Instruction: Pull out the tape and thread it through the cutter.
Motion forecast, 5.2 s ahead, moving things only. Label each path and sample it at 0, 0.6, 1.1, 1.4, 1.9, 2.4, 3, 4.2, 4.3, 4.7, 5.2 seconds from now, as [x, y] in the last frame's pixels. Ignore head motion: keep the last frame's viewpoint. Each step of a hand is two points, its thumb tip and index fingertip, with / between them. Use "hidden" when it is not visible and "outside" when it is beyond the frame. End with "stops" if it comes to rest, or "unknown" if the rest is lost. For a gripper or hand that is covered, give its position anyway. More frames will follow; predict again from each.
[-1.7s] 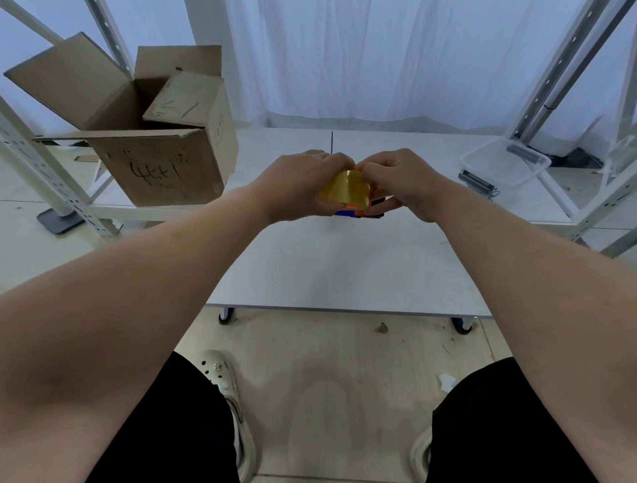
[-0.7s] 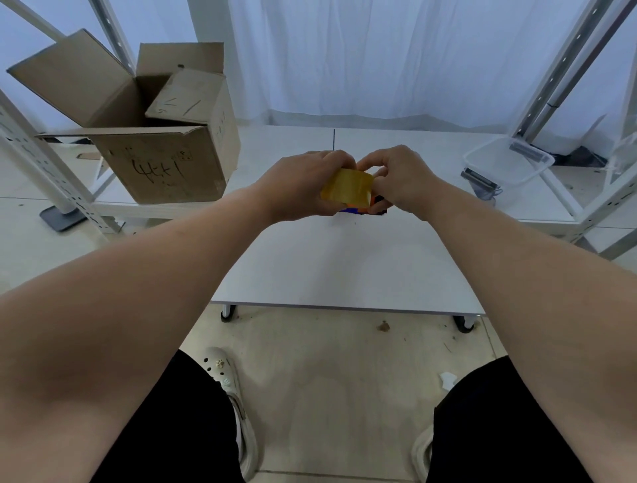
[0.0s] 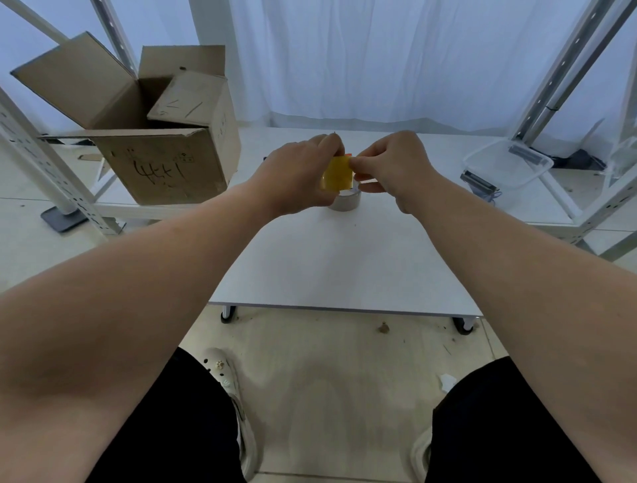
yellowish clear tape roll: [337, 173] [341, 173] [330, 166] [329, 166] [334, 167] [331, 168] [331, 169] [326, 191] [323, 208] [315, 203] [327, 139]
blue and orange tape dispenser: hidden hidden [319, 201] [318, 202] [322, 203] [318, 204] [317, 204] [329, 216] [323, 233] [316, 233] [355, 174]
left hand: [337, 194]/[338, 153] [340, 193]/[341, 155] [349, 185]/[331, 146] [347, 185]/[330, 147] [352, 187]/[335, 147] [347, 187]/[332, 147] [348, 190]/[333, 150] [338, 199]/[328, 152] [340, 209]/[332, 162] [345, 176]/[336, 161] [325, 95]/[311, 97]
right hand: [349, 163]/[354, 167] [354, 159]/[362, 168] [348, 172]/[350, 173] [351, 168]/[347, 172] [362, 170]/[365, 176] [348, 165]/[351, 167] [351, 166]/[349, 164] [363, 162]/[360, 167] [355, 171]/[353, 173] [364, 147]/[360, 152] [368, 128]/[344, 175]

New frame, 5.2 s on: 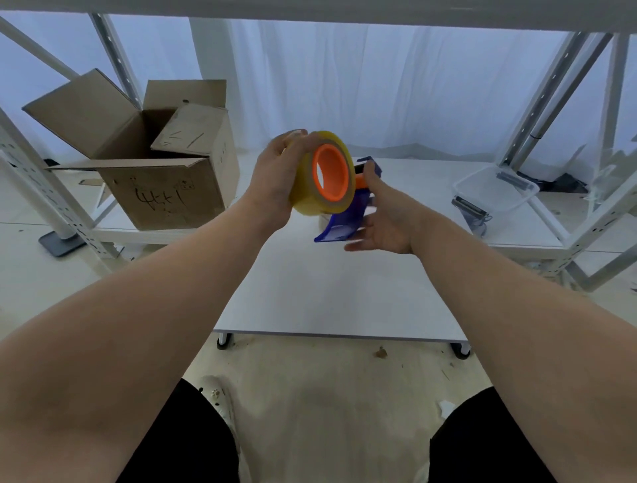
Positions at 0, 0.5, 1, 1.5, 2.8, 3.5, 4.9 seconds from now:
yellowish clear tape roll: [322, 173] [349, 172] [353, 190] [351, 193] [335, 220] [338, 205] [339, 221]
blue and orange tape dispenser: [349, 205] [388, 163] [386, 157] [384, 157] [358, 197] [359, 188] [367, 197]
left hand: [321, 135]/[308, 135] [317, 133]/[318, 137] [305, 176]/[316, 222] [307, 204]/[309, 211] [334, 198]/[320, 204] [332, 191]/[319, 185] [344, 181]/[338, 188]
right hand: [361, 164]/[339, 205] [379, 155]/[367, 155] [378, 162]/[388, 157] [372, 166]/[385, 152] [347, 225]/[358, 180] [349, 213]/[360, 169] [354, 229]/[360, 176]

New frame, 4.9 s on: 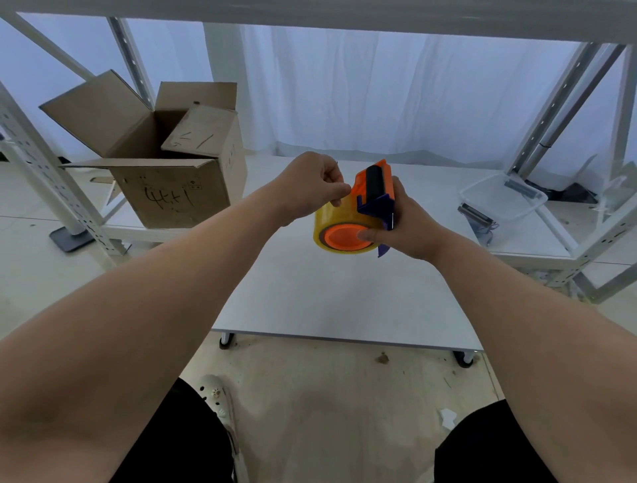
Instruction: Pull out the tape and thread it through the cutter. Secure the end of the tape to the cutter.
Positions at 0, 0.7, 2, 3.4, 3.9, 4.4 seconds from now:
yellowish clear tape roll: [344, 225] [348, 238] [360, 257] [330, 253] [336, 260] [341, 270]
blue and orange tape dispenser: [372, 202] [375, 203] [380, 220] [352, 221] [353, 223] [347, 226]
left hand: [350, 186]/[344, 192] [364, 181]/[361, 191] [364, 178]/[355, 183] [358, 173]/[348, 179] [359, 219]/[332, 194] [366, 221]/[351, 199]
right hand: [358, 233]/[366, 181] [353, 222]/[361, 185] [363, 234]/[366, 196] [353, 192]/[357, 199] [363, 188]/[365, 195] [363, 191]/[362, 199]

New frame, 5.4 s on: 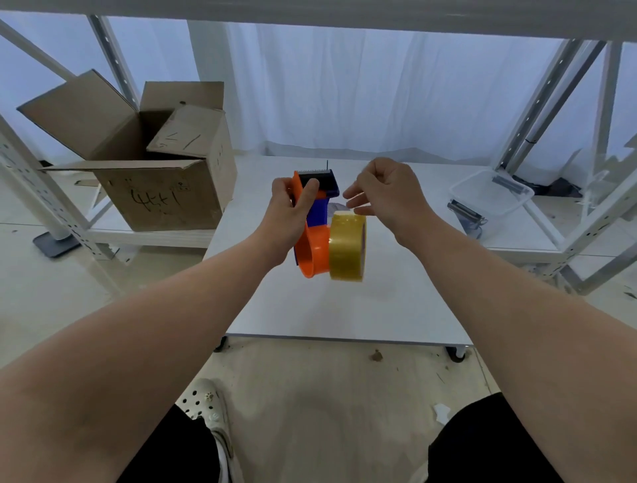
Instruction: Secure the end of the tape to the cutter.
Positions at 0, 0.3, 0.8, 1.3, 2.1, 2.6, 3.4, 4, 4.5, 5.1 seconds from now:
yellowish clear tape roll: [347, 246] [361, 231] [369, 225] [359, 233] [334, 233] [330, 242] [321, 286] [324, 287] [326, 290] [319, 295]
blue and orange tape dispenser: [315, 219] [323, 214] [328, 202] [332, 196] [333, 188] [331, 197] [331, 247] [331, 248] [333, 250] [334, 257]
left hand: [312, 179]/[298, 180] [308, 173]/[307, 179] [307, 163]/[306, 168] [321, 163]/[315, 171] [360, 224]/[333, 168] [362, 235]/[320, 156] [347, 278]/[327, 208] [349, 261]/[326, 212] [352, 262]/[320, 202] [346, 271]/[329, 231]
right hand: [361, 178]/[360, 185] [361, 163]/[357, 173] [376, 152]/[367, 161] [358, 163]/[355, 172] [356, 161]/[356, 163] [354, 171]/[358, 175] [347, 224]/[348, 229] [347, 217]/[351, 224] [331, 213]/[342, 227] [330, 224]/[330, 226]

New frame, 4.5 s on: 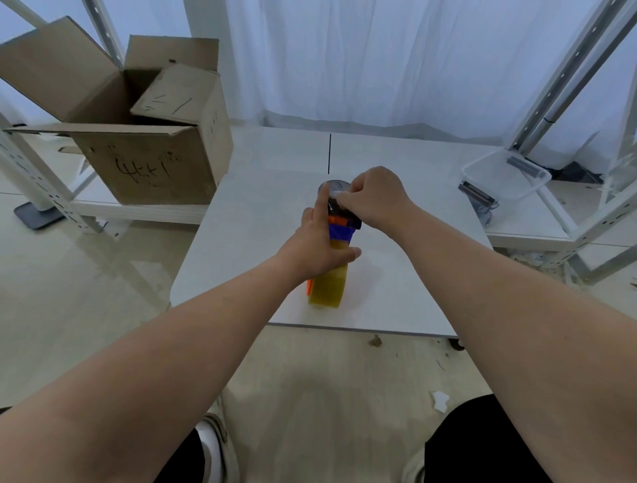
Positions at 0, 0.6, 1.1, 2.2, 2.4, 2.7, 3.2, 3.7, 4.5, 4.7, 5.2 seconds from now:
left hand: [359, 246]/[325, 179] [351, 257]/[333, 212] [356, 249]/[328, 204] [360, 226]/[334, 204] [360, 226]/[330, 211] [359, 228]/[329, 214] [364, 233]/[335, 215] [361, 229]/[331, 211] [362, 232]/[333, 211] [367, 233]/[336, 214] [361, 237]/[332, 217]
right hand: [338, 191]/[350, 208] [336, 204]/[335, 206] [341, 192]/[342, 199] [359, 193]/[357, 198] [364, 192]/[361, 198] [366, 192]/[359, 199] [369, 184]/[362, 188] [371, 175]/[365, 178] [373, 182]/[368, 187] [372, 176]/[366, 186] [378, 162]/[375, 168]

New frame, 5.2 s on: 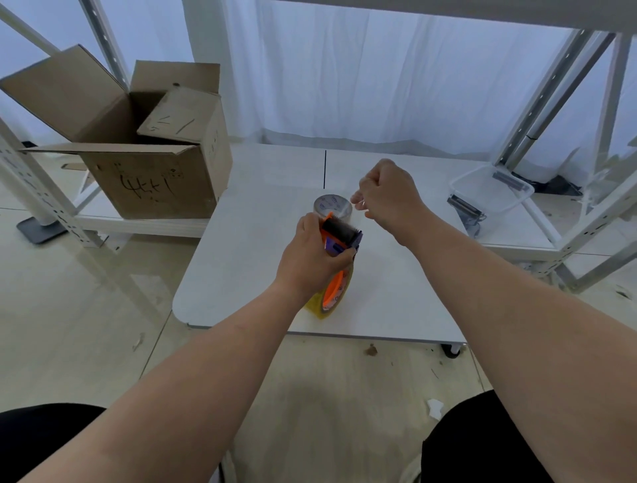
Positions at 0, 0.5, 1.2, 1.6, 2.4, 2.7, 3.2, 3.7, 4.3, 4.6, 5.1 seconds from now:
yellowish clear tape roll: [329, 288] [344, 274] [336, 283] [328, 284] [324, 282] [325, 281] [326, 283] [328, 278] [315, 285] [326, 264] [370, 222]
blue and orange tape dispenser: [337, 248] [347, 241] [335, 249] [321, 251] [313, 251] [310, 251] [320, 252] [324, 248] [308, 248] [316, 224] [384, 192]
left hand: [354, 247]/[327, 229] [360, 242]/[335, 218] [353, 244]/[327, 219] [330, 247]/[315, 218] [315, 248]/[316, 231] [314, 249]/[312, 234] [321, 252]/[320, 236] [326, 239]/[323, 230] [306, 226]/[305, 224] [311, 190]/[302, 179] [357, 190]/[352, 214]
right hand: [368, 179]/[365, 185] [369, 190]/[362, 194] [351, 212]/[346, 215] [331, 242]/[335, 241] [319, 235]/[321, 231] [314, 224]/[318, 230] [326, 244]/[336, 244] [354, 238]/[354, 235] [318, 270]/[311, 234] [327, 247]/[320, 215] [382, 212]/[391, 192]

